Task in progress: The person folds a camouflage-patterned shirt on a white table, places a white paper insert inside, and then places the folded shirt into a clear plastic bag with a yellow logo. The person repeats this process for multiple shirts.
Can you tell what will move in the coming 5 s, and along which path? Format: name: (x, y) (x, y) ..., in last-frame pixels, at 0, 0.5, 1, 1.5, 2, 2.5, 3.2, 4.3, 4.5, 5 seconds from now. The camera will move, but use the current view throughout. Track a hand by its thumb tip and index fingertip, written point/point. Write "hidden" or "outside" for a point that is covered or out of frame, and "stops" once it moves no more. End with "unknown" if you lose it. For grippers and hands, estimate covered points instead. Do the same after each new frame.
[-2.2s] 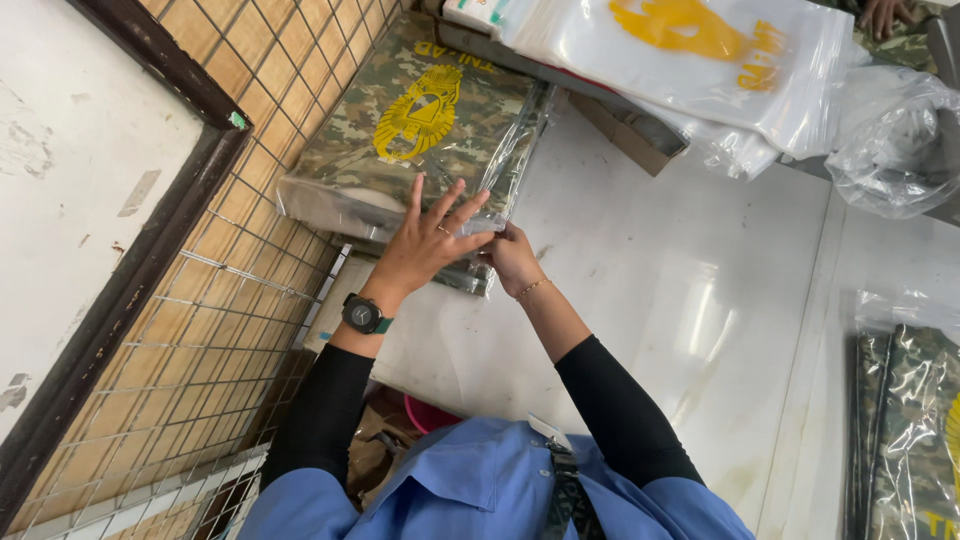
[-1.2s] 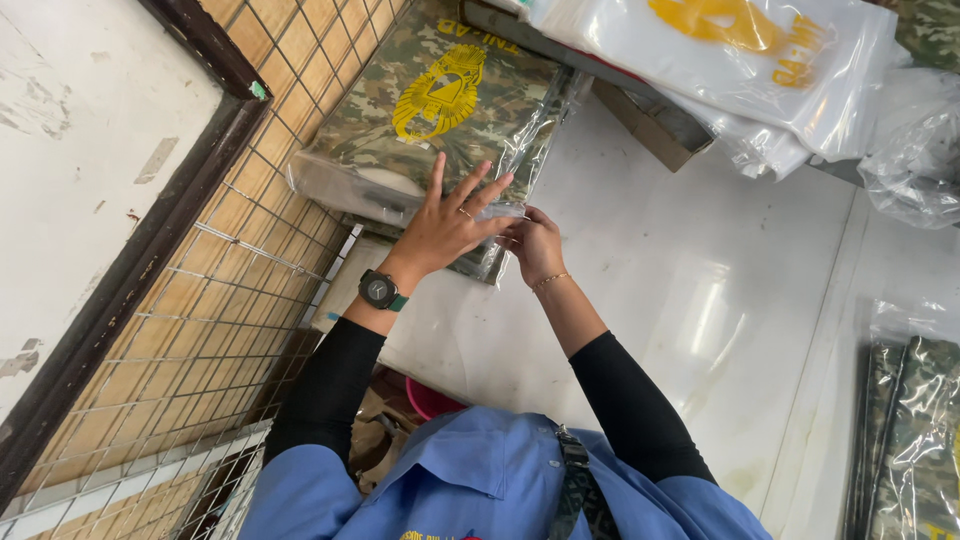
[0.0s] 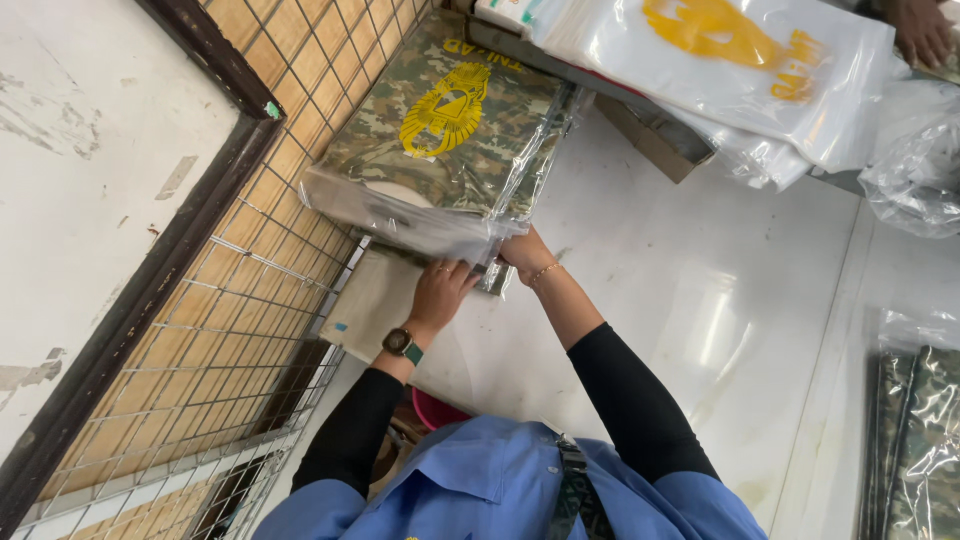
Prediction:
stack of bagged camouflage shirts: (442, 141) (442, 139) (443, 145) (444, 142) (444, 145) (444, 145) (447, 146) (450, 149) (454, 152) (471, 155)
left hand: (480, 287)/(471, 281) (477, 256)/(456, 283) (468, 270)/(458, 282) (470, 277)/(463, 281) (473, 280)/(465, 283) (466, 267)/(455, 285) (483, 286)/(474, 287) (389, 238)/(372, 223) (392, 243)/(376, 225) (335, 188)/(349, 188)
right hand: (487, 245)/(488, 242) (503, 261)/(508, 253) (485, 263)/(490, 267) (484, 251)/(491, 240) (491, 259)/(495, 246) (499, 282)/(502, 277) (495, 267)/(497, 256) (507, 270)/(507, 262) (526, 263)/(520, 255) (610, 173)/(571, 190)

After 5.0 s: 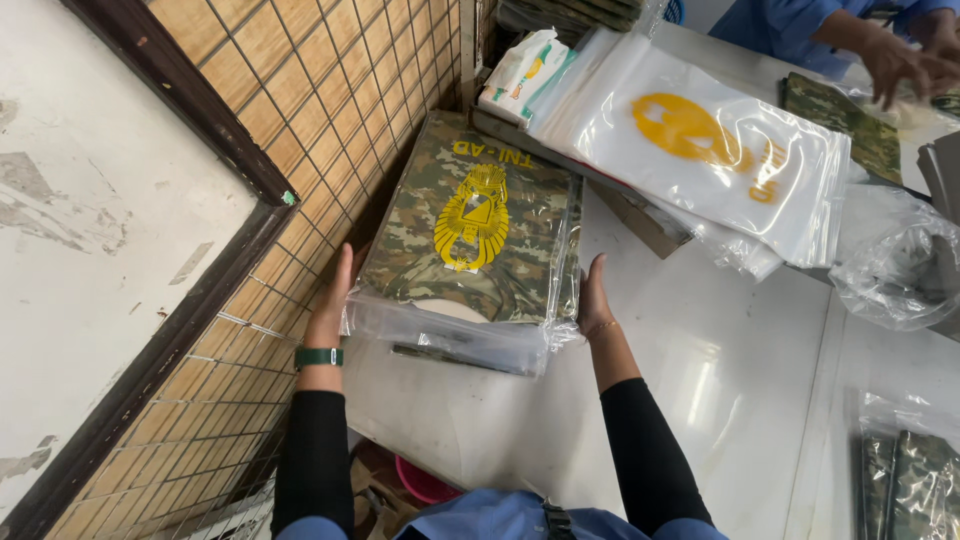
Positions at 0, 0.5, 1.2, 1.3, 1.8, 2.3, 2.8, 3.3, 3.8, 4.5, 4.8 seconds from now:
stack of bagged camouflage shirts: (471, 234) (465, 243) (509, 331) (522, 352) (617, 416) (768, 511) outside (842, 530) outside outside outside
left hand: (339, 264)/(351, 260) (381, 240)/(399, 243) (461, 317)/(433, 304) (471, 334)/(448, 317) (618, 417)/(600, 393) outside/(801, 508) outside outside outside outside outside
right hand: (602, 256)/(564, 266) (544, 226)/(561, 242) (585, 290)/(569, 293) (604, 315)/(588, 315) (781, 485)/(756, 464) outside outside outside outside outside outside

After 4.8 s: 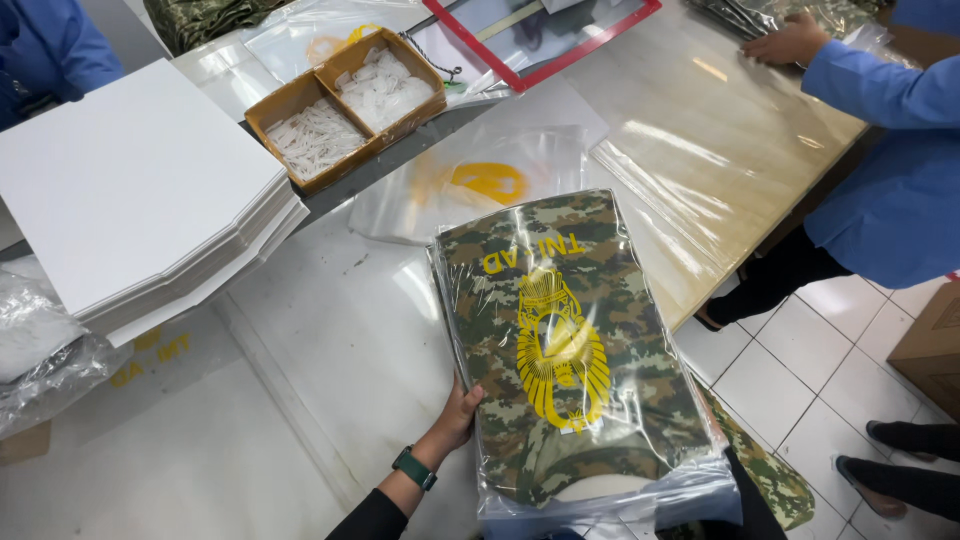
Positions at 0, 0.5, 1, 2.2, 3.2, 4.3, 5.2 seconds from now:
stack of bagged camouflage shirts: (567, 353) (557, 278) (563, 269) (566, 242) (558, 235) stops
camouflage shirt: hidden hidden hidden hidden (717, 457) (810, 507) outside
left hand: (482, 394)/(484, 360) (500, 334)/(496, 313) (513, 326)/(506, 306) (520, 326)/(470, 311) (412, 477)/(418, 457) (417, 464)/(430, 454) outside
right hand: (654, 332)/(639, 335) (635, 212)/(618, 232) (682, 199)/(669, 183) (557, 279)/(569, 234) (634, 386)/(642, 402) outside outside

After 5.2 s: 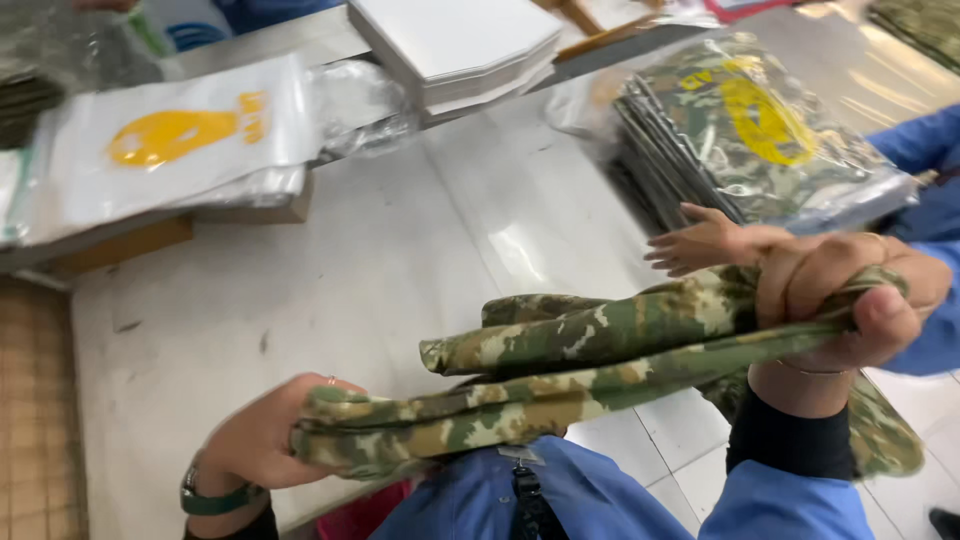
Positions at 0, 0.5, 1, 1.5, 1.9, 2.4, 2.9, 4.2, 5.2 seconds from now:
camouflage shirt: (578, 368) (328, 225) (386, 281) (414, 317) (424, 342) (428, 338) (415, 320) (417, 329) (417, 329)
left hand: (374, 460)/(376, 443) outside (306, 489)/(304, 468) (317, 415)/(293, 391) (275, 433)/(268, 423) (251, 285)/(229, 277) (308, 445)/(284, 420) (204, 500)/(177, 501) (203, 501)/(176, 502)
right hand: (853, 308)/(853, 323) (540, 148)/(492, 121) (596, 320)/(570, 316) (552, 322)/(545, 294) (559, 315)/(569, 309) (473, 200)/(481, 176) (509, 315)/(510, 285) (502, 85)/(489, 77) (492, 78)/(485, 66)

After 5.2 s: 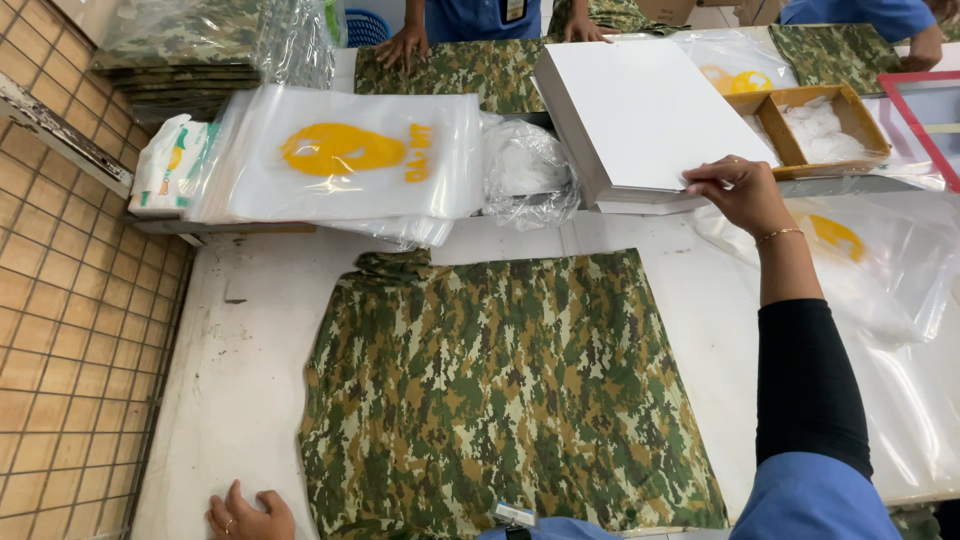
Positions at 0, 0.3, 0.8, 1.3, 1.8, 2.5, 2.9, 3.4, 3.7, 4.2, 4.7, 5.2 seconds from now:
white paper insert: hidden hidden hidden hidden (660, 96) (518, 336) (490, 393) (505, 421) (510, 390) (458, 422) (415, 455) (397, 425)
white paper insert: (654, 108) (653, 109) (653, 108) (654, 107) (664, 92) (547, 312) (522, 366) (543, 360) (780, 395) (694, 111) (607, 134) hidden
left hand: (260, 506)/(237, 497) (261, 506)/(237, 496) (260, 506)/(238, 498) (260, 506)/(238, 497) (259, 505)/(240, 495) (483, 438)/(504, 389) (511, 470)/(525, 423) (517, 459)/(518, 435) (437, 459)/(432, 421) (382, 458)/(385, 433) (319, 421)/(322, 411) (324, 460)/(309, 438)
right hand: (690, 196)/(687, 182) (683, 205)/(684, 184) (672, 207)/(669, 184) (656, 202)/(669, 185) (703, 167)/(695, 173) (486, 446)/(482, 430) (507, 489)/(516, 445) (559, 466)/(547, 444) (947, 523)/(898, 507) (681, 209)/(651, 199) (533, 401)/(539, 368) (513, 396)/(525, 367)

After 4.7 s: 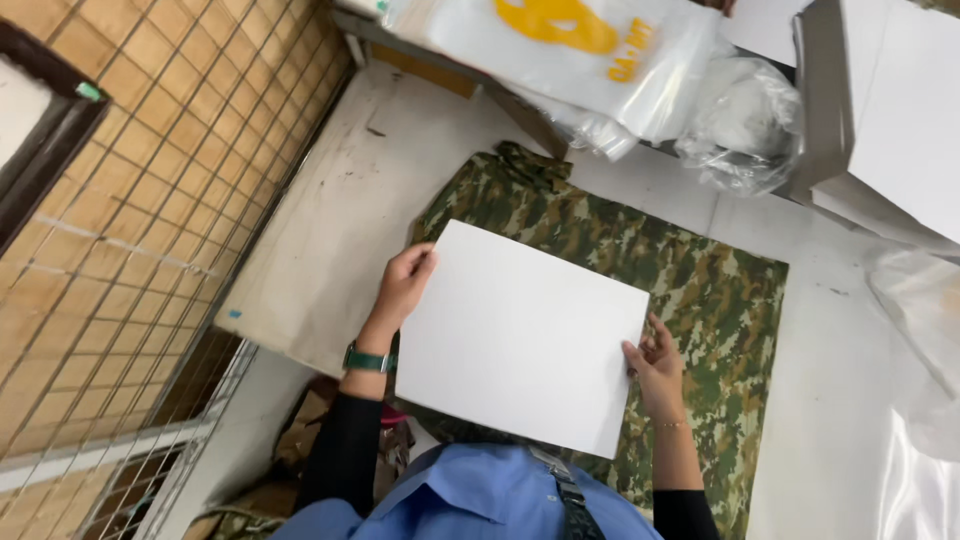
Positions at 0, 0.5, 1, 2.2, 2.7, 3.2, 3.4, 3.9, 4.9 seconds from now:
camouflage shirt: (600, 337) (600, 337) (600, 337) (600, 337) (600, 337) (586, 325) (590, 320) (607, 293) (602, 338)
white paper insert: (522, 336) (502, 304) (486, 286) (496, 278) (506, 265) stops
left hand: (434, 264)/(438, 258) (414, 301)/(407, 276) (401, 325)/(386, 312) (395, 314)/(394, 309) (395, 314)/(393, 309) (428, 421)/(421, 425) (430, 440)/(428, 429) (541, 320)/(529, 290) (528, 362)/(538, 357)
right hand: (629, 352)/(649, 326) (602, 338)/(626, 319) (591, 315)/(609, 303) (549, 356)/(565, 334) (556, 368)/(570, 337) (719, 526)/outside (748, 525)/(758, 520) (778, 411)/(767, 403) (665, 427)/(682, 405)

